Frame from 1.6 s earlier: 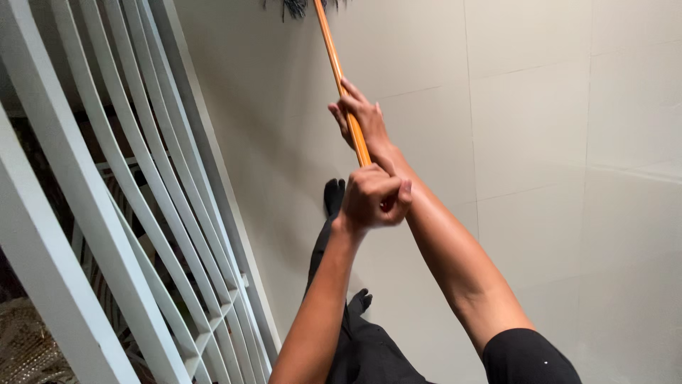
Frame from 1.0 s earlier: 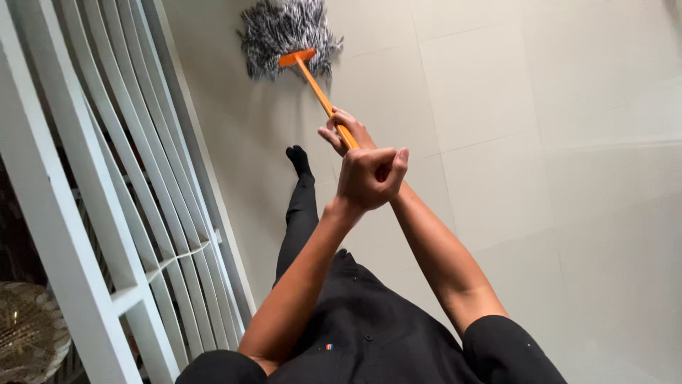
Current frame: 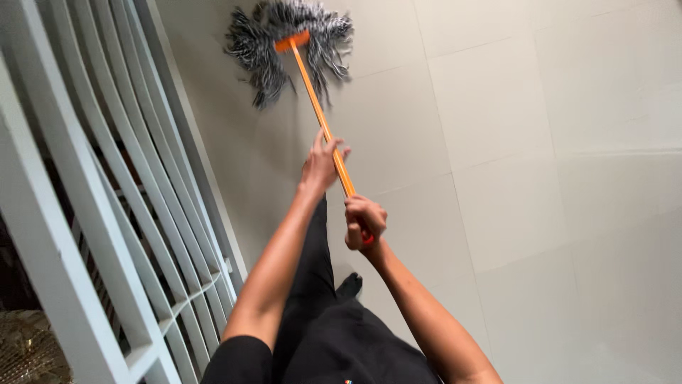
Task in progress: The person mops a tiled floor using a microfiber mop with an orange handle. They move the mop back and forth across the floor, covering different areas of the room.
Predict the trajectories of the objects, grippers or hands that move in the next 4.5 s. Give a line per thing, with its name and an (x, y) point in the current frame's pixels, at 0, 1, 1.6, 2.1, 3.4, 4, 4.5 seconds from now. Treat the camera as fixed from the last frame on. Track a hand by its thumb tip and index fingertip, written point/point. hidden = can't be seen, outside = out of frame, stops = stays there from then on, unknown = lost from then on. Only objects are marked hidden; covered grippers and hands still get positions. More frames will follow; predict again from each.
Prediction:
string mop with orange handle: (312, 94) (295, 87) (313, 121) (299, 59) (296, 155) (269, 108) (259, 83)
left hand: (349, 150)/(341, 142) (337, 133)/(333, 126) (352, 146)/(348, 144) (333, 105)/(329, 107) (331, 163)/(325, 168) (309, 137)/(304, 141) (295, 109)/(290, 108)
right hand: (355, 218)/(351, 213) (329, 206)/(322, 203) (369, 216)/(361, 219) (341, 171)/(338, 173) (360, 248)/(351, 256) (328, 226)/(327, 230) (311, 189)/(310, 196)

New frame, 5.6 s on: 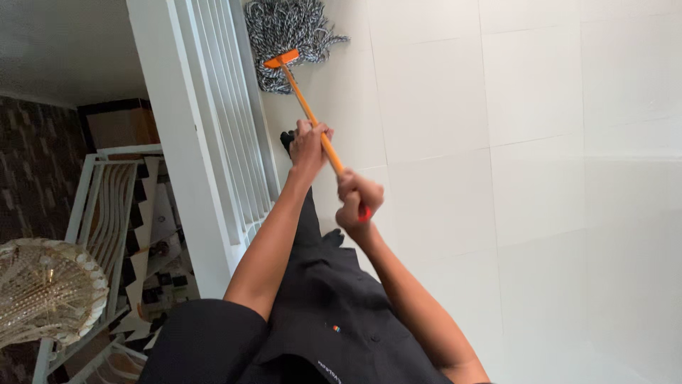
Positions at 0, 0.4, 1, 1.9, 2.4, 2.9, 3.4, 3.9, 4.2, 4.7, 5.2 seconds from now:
string mop with orange handle: (302, 101) (302, 85) (301, 42) (410, 97) (415, 74) (407, 24) (401, 13) (377, 55) (375, 98) (402, 151) (406, 190)
left hand: (331, 132)/(327, 134) (328, 125)/(324, 127) (324, 72)/(320, 76) (414, 125)/(406, 128) (410, 126)/(405, 125) (408, 75)/(403, 76) (402, 67)/(400, 65) (398, 108)/(394, 107) (392, 139)/(388, 136) (412, 184)/(409, 176) (412, 215)/(409, 208)
right hand: (352, 189)/(348, 200) (341, 192)/(341, 200) (334, 136)/(335, 137) (440, 187)/(432, 191) (425, 172)/(418, 178) (414, 103)/(412, 111) (406, 107)/(405, 110) (409, 164)/(409, 167) (395, 204)/(393, 210) (424, 269)/(422, 273) (424, 304)/(424, 313)

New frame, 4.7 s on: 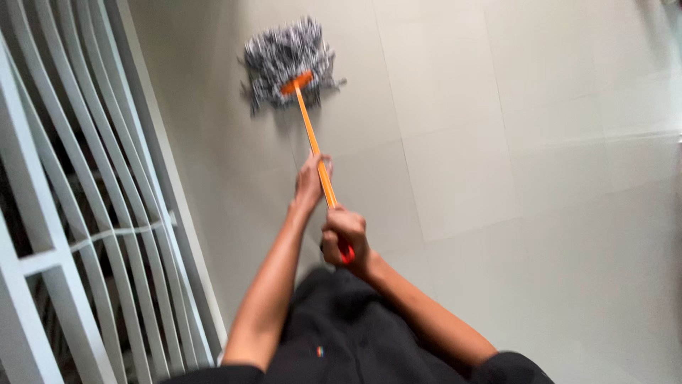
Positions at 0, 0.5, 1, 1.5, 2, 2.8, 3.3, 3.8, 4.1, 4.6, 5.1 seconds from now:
string mop with orange handle: (308, 126) (313, 161) (332, 217) (297, 220) (269, 105) (351, 227) (351, 246) (308, 150) (318, 140) (376, 198) (403, 268)
left hand: (332, 164)/(328, 157) (332, 193)/(330, 187) (317, 233)/(318, 214) (332, 329)/(330, 349) (329, 195)/(310, 216) (404, 313)/(393, 327) (393, 337)/(387, 344) (349, 244)/(338, 258) (361, 223)/(352, 239) (429, 300)/(422, 314) (432, 362)/(427, 370)
right hand: (332, 232)/(330, 237) (330, 264)/(330, 272) (337, 279)/(337, 285) (291, 243)/(311, 248) (280, 140)/(294, 147) (341, 235)/(360, 248) (342, 245)/(356, 251) (308, 180)/(324, 187) (315, 164)/(332, 169) (362, 223)/(383, 229) (376, 261)/(394, 266)

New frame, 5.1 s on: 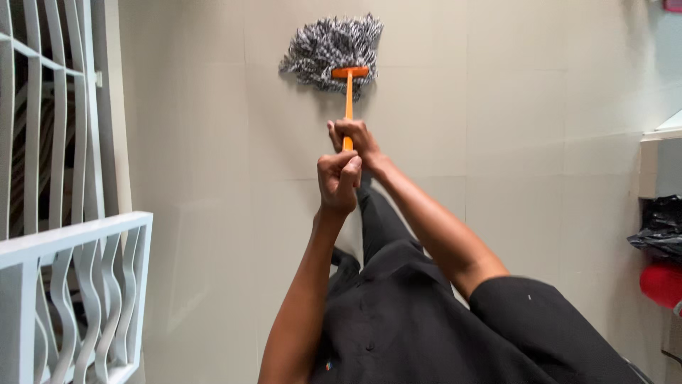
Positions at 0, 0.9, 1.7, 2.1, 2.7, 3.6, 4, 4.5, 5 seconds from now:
string mop with orange handle: (350, 100) outside (377, 63) (392, 104) (374, 40) (375, 29) (397, 76) (385, 29) outside
left hand: (355, 158)/(351, 179) (368, 57)/(360, 70) (403, 122)/(396, 139) (428, 167)/(417, 185) (406, 121)/(391, 132) (417, 80)/(408, 98) (432, 119)/(421, 141) (411, 99)/(401, 107) (414, 55)/(405, 66)
right hand: (329, 125)/(345, 136) (338, 45)/(351, 50) (360, 108)/(377, 113) (374, 136)/(388, 142) (363, 94)/(374, 98) (364, 83)/(380, 83) (379, 111)/(391, 109) (374, 83)/(380, 82) (370, 47)/(382, 52)

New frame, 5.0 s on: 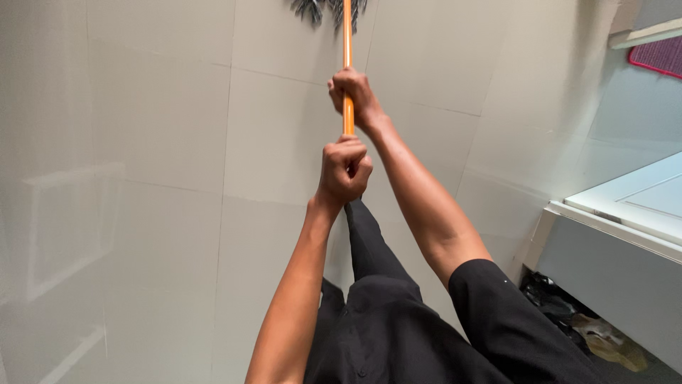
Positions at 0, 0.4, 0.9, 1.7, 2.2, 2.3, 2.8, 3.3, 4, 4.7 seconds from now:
string mop with orange handle: (347, 45) (365, 138) (371, 245) (376, 43) (385, 110) (385, 139) (385, 223) (402, 139) (415, 76) (419, 226)
left hand: (364, 157)/(350, 171) (373, 255)/(358, 267) (383, 350)/(367, 357) (382, 169)/(368, 178) (389, 235)/(373, 246) (391, 260)/(374, 270) (398, 328)/(382, 338) (402, 264)/(388, 270) (432, 199)/(418, 208) (447, 323)/(429, 333)
right hand: (329, 85)/(342, 97) (341, 161)/(355, 171) (353, 237)/(363, 244) (354, 93)/(366, 101) (358, 143)/(372, 153) (358, 160)/(375, 171) (361, 211)/(373, 222) (373, 160)/(386, 170) (386, 117)/(401, 125) (395, 216)/(406, 223)

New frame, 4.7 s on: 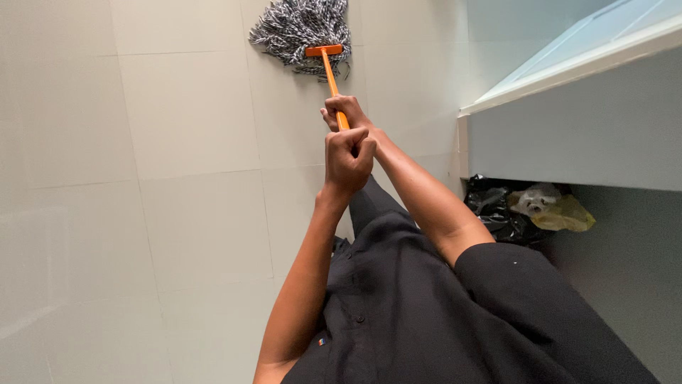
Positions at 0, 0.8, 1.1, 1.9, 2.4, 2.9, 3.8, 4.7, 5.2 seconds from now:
string mop with orange handle: (330, 78) outside outside (339, 70) (349, 77) (349, 83) outside (363, 81) outside
left hand: (368, 139)/(356, 157) (354, 38)/(344, 43) (361, 13)/(349, 17) (362, 131)/(348, 142) (379, 133)/(375, 134) (339, 132)/(338, 95) (376, 3)/outside (379, 128)/(371, 129) (391, 44)/(385, 43)
right hand: (324, 107)/(336, 111) (321, 14)/(331, 18) (326, 2)/(338, 5) (327, 110)/(341, 113) (347, 142)/(372, 123) (348, 147)/(347, 161) outside/(376, 15) (380, 160)/(376, 181) (395, 52)/(391, 76)

